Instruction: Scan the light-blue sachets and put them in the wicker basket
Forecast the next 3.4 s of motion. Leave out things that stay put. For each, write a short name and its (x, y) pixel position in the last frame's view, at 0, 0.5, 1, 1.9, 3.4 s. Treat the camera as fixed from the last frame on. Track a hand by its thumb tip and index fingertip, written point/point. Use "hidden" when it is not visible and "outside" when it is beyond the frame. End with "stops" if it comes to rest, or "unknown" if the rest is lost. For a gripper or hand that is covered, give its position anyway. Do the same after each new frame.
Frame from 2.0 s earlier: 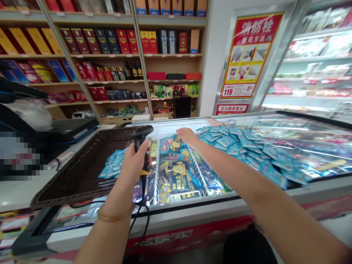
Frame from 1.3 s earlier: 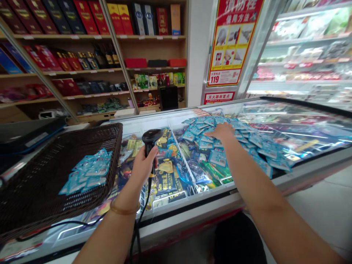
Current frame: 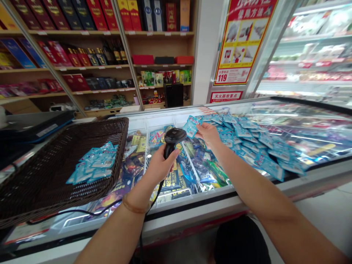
black handheld barcode scanner: (172, 142) (175, 144) (175, 144) (176, 144) (102, 145)
left hand: (181, 150)/(175, 153) (183, 155)/(178, 154) (182, 155)/(177, 154) (182, 155)/(177, 154) (114, 146)/(116, 153)
right hand: (193, 124)/(197, 128) (197, 122)/(198, 126) (201, 119)/(199, 121) (194, 123)/(196, 125) (155, 131)/(154, 129)

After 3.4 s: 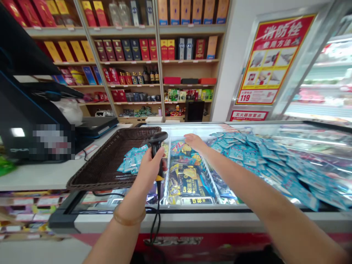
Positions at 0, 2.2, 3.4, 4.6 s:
black handheld barcode scanner: (157, 144) (191, 149) (197, 152) (182, 137)
left hand: (166, 146)/(162, 152) (197, 154)/(193, 158) (203, 163)/(197, 163) (191, 140)/(185, 144)
right hand: (184, 140)/(183, 138) (206, 140)/(207, 144) (209, 135)/(211, 140) (221, 139)/(222, 137)

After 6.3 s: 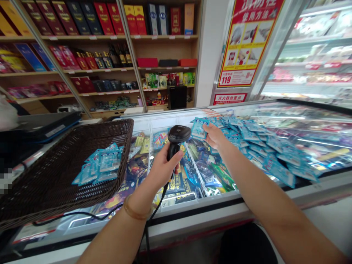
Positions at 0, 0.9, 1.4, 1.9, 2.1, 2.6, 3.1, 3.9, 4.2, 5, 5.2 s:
black handheld barcode scanner: (177, 141) (182, 145) (161, 137) (121, 144) (141, 139) (164, 140) (167, 141) (179, 145) (179, 145) (148, 139) (94, 140)
light-blue sachet: (193, 137) (199, 124) (175, 126) hidden hidden hidden hidden hidden hidden hidden hidden
light-blue sachet: hidden hidden hidden hidden hidden (219, 137) (211, 134) (196, 127) (196, 127) (177, 125) (144, 124)
left hand: (184, 150)/(179, 151) (188, 158)/(184, 156) (171, 147)/(166, 149) (136, 148)/(133, 152) (154, 143)/(149, 148) (174, 145)/(169, 148) (176, 149)/(171, 151) (187, 157)/(181, 157) (186, 157)/(181, 157) (159, 142)/(155, 149) (107, 138)/(107, 145)

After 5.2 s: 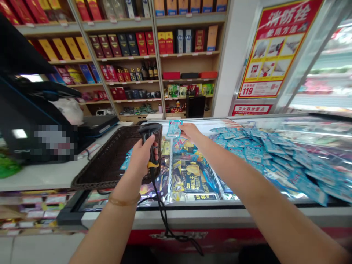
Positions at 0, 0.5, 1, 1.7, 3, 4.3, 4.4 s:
black handheld barcode scanner: (149, 136) (131, 141) (189, 135) (193, 143) (208, 146) (150, 136) (148, 140)
light-blue sachet: hidden hidden (220, 140) (213, 147) (221, 134) (162, 130) hidden
left hand: (158, 136)/(154, 141) (141, 139)/(139, 144) (197, 134)/(192, 140) (202, 145)/(197, 150) (213, 158)/(210, 156) (160, 136)/(156, 143) (157, 138)/(154, 145)
right hand: (178, 127)/(178, 126) (166, 133)/(166, 132) (222, 139)/(225, 139) (209, 151)/(220, 146) (222, 134)/(230, 139) (162, 126)/(168, 127) (159, 130)/(165, 130)

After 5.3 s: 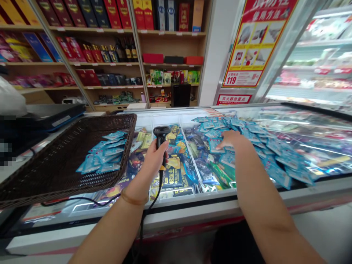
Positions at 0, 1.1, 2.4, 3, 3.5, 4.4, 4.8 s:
black handheld barcode scanner: (161, 137) (181, 137) (185, 141) (131, 125) (105, 128) (166, 135) (166, 136)
light-blue sachet: (216, 145) hidden (194, 122) (160, 119) hidden hidden hidden
left hand: (170, 141)/(165, 144) (190, 148)/(183, 149) (190, 151)/(184, 152) (140, 123)/(138, 131) (115, 125)/(116, 132) (175, 136)/(171, 141) (175, 137)/(171, 142)

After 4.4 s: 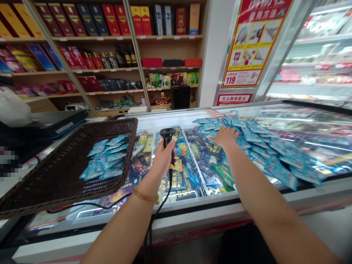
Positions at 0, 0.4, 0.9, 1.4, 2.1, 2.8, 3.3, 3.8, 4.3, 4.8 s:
black handheld barcode scanner: (168, 139) (167, 139) (180, 142) (187, 143) (188, 144) (128, 131) (130, 134) (165, 138) (164, 139) (168, 141)
light-blue sachet: hidden (212, 137) (201, 130) (200, 125) (201, 123) (154, 120) hidden hidden hidden hidden
light-blue sachet: hidden hidden hidden hidden hidden hidden hidden (205, 129) (205, 129) (198, 138)
left hand: (177, 139)/(172, 144) (177, 140)/(172, 145) (187, 146)/(182, 151) (193, 153)/(188, 156) (193, 156)/(188, 155) (142, 131)/(138, 137) (144, 133)/(139, 139) (175, 139)/(170, 144) (175, 140)/(170, 145) (178, 144)/(174, 148)
right hand: (209, 137)/(223, 129) (210, 142)/(216, 131) (197, 131)/(205, 129) (200, 124)/(203, 126) (202, 124)/(205, 127) (156, 119)/(158, 118) (164, 130)/(161, 127) (207, 138)/(204, 133) (205, 141)/(201, 139) (195, 144)/(204, 138)

